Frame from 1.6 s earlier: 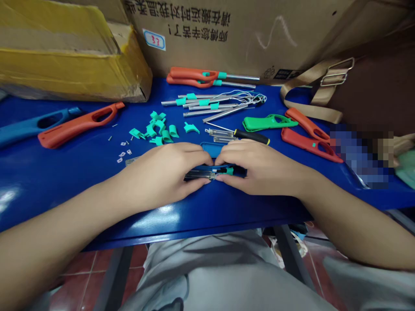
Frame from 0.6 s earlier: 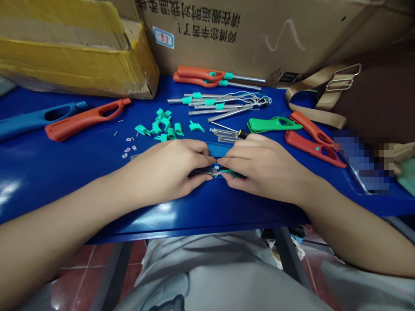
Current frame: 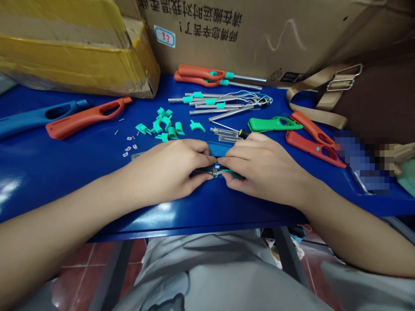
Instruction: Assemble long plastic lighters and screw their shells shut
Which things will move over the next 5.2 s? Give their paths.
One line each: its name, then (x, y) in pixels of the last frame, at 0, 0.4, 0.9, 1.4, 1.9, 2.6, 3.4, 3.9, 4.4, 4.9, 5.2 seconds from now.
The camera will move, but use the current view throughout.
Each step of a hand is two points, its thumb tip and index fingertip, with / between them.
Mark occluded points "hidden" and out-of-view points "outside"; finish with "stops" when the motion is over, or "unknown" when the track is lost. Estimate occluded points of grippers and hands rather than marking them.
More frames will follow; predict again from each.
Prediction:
blue lighter body with mechanism: (217, 172) (216, 172) (216, 171) (217, 171) (217, 168) (220, 168) (228, 167) stops
left hand: (207, 174)/(217, 170) (208, 173)/(217, 171) (209, 174)/(216, 173) (208, 174)/(216, 173) (207, 173)/(210, 167) (214, 173)/(220, 165) (222, 175)/(228, 173) (221, 177)/(227, 174) (223, 175)/(227, 173) (221, 175)/(223, 174) (223, 173)/(223, 175)
right hand: (223, 172)/(224, 168) (223, 172)/(223, 169) (224, 174)/(221, 172) (224, 172)/(223, 174) (233, 170)/(224, 162) (232, 166)/(237, 167) (245, 170)/(241, 174) (247, 167)/(240, 172) (253, 167)/(243, 172) (247, 166)/(243, 174) (244, 169)/(244, 174)

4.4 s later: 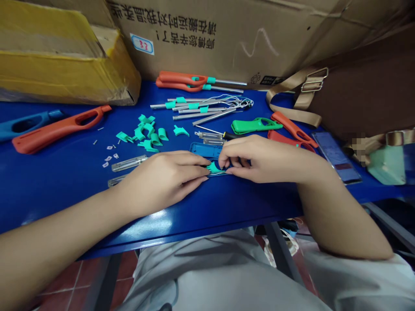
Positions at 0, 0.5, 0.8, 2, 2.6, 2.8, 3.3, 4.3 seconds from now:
blue lighter body with mechanism: (212, 169) (212, 170) (210, 171) (211, 172) (212, 171) (213, 171) (210, 172) (202, 171)
left hand: (206, 179)/(212, 176) (204, 178)/(208, 177) (206, 177)/(208, 179) (208, 180)/(206, 181) (204, 182)/(218, 174) (204, 182)/(216, 177) (202, 181)/(209, 178) (201, 175)/(208, 166)
right hand: (236, 168)/(226, 174) (230, 168)/(227, 176) (228, 171)/(228, 176) (226, 173)/(224, 179) (235, 171)/(238, 174) (237, 170)/(237, 174) (223, 172)/(218, 177) (221, 171)/(218, 177)

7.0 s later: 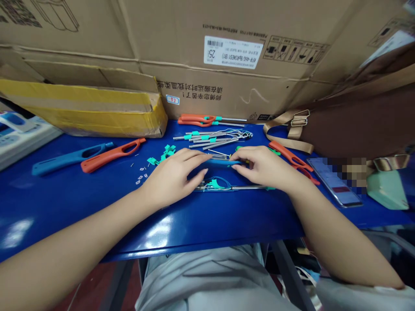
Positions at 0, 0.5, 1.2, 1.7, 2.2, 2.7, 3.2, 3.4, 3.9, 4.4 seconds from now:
blue lighter shell cover: (218, 162) (209, 174) (203, 184) (202, 184) (203, 182) (207, 175) (209, 164) (208, 166) (211, 173) (205, 154)
blue lighter body with mechanism: (213, 184) (213, 184) (203, 189) (202, 189) (203, 186) (207, 179) (209, 166) (209, 168) (212, 176) (205, 157)
left hand: (206, 172)/(213, 158) (202, 186)/(202, 173) (194, 192)/(196, 183) (195, 191)/(196, 184) (192, 190)/(195, 183) (204, 182)/(198, 182) (201, 172)/(196, 174) (207, 158)/(211, 167) (209, 182)/(220, 170) (200, 164)/(204, 156)
right hand: (235, 167)/(230, 166) (217, 186)/(213, 168) (212, 193)/(209, 181) (213, 193)/(210, 180) (215, 189)/(210, 178) (218, 182)/(216, 180) (236, 165)/(243, 169) (234, 169)/(220, 154) (224, 180)/(216, 170) (239, 164)/(233, 151)

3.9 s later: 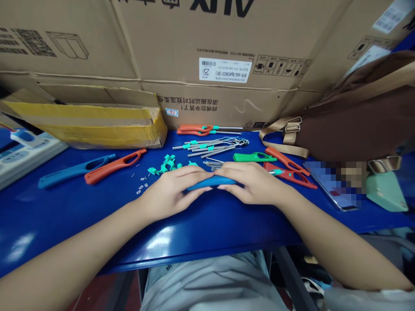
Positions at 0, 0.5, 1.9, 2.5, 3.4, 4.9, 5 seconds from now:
blue lighter shell cover: (209, 181) (202, 163) (202, 176) (213, 186) (215, 192) (223, 194) (224, 193)
blue lighter body with mechanism: (209, 184) (202, 166) (202, 179) (213, 189) (214, 195) (222, 197) (223, 196)
black and yellow screwdriver: (233, 167) (233, 167) (233, 167) (233, 167) (238, 151) (197, 160) (213, 153)
left hand: (207, 190)/(217, 178) (197, 173)/(202, 165) (206, 184)/(205, 180) (210, 189)/(216, 187) (203, 198)/(204, 191) (209, 204)/(209, 198) (210, 203)/(211, 195)
right hand: (222, 188)/(214, 178) (236, 172)/(230, 159) (230, 178)/(238, 184) (229, 184)/(232, 182) (236, 154)/(236, 154) (197, 161)/(198, 158) (211, 150)/(214, 150)

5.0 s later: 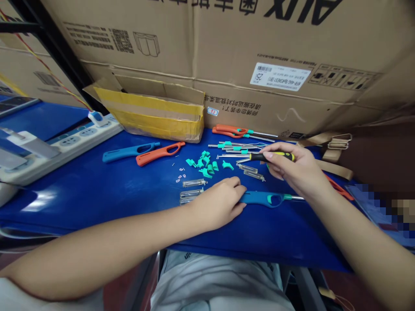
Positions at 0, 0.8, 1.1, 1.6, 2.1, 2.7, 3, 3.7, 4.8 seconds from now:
black and yellow screwdriver: (261, 156) (265, 170) (271, 168) (274, 166) (295, 165) (295, 169) (296, 169) (295, 170) (271, 170)
small metal screw: hidden hidden (236, 172) (235, 169) (254, 182) (257, 187) (258, 188) (257, 188) (250, 194)
left hand: (245, 204)/(245, 197) (244, 192)/(244, 189) (233, 174)/(235, 168) (232, 169)/(231, 172) (250, 187)/(247, 186) (252, 193)/(250, 191) (252, 192)/(250, 192) (250, 193)/(249, 193) (245, 206)/(250, 195)
right hand: (261, 154)/(260, 154) (263, 165)/(264, 168) (270, 162)/(270, 166) (273, 160)/(275, 161) (303, 144)/(298, 158) (297, 151)/(298, 163) (299, 150)/(298, 162) (298, 153)/(297, 165) (255, 150)/(264, 169)

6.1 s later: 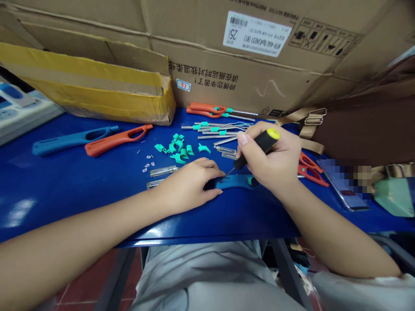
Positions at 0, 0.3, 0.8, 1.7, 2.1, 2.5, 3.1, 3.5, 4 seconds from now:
black and yellow screwdriver: (248, 154) (246, 151) (245, 153) (240, 149) (242, 149) (243, 151) (246, 156) (244, 155) (242, 151)
right hand: (237, 131)/(244, 155) (232, 140)/(238, 113) (234, 156)/(231, 127) (244, 147)/(231, 109) (249, 143)/(235, 105) (248, 146)/(230, 122) (243, 153)/(233, 127) (241, 152)/(235, 133) (258, 145)/(235, 124)

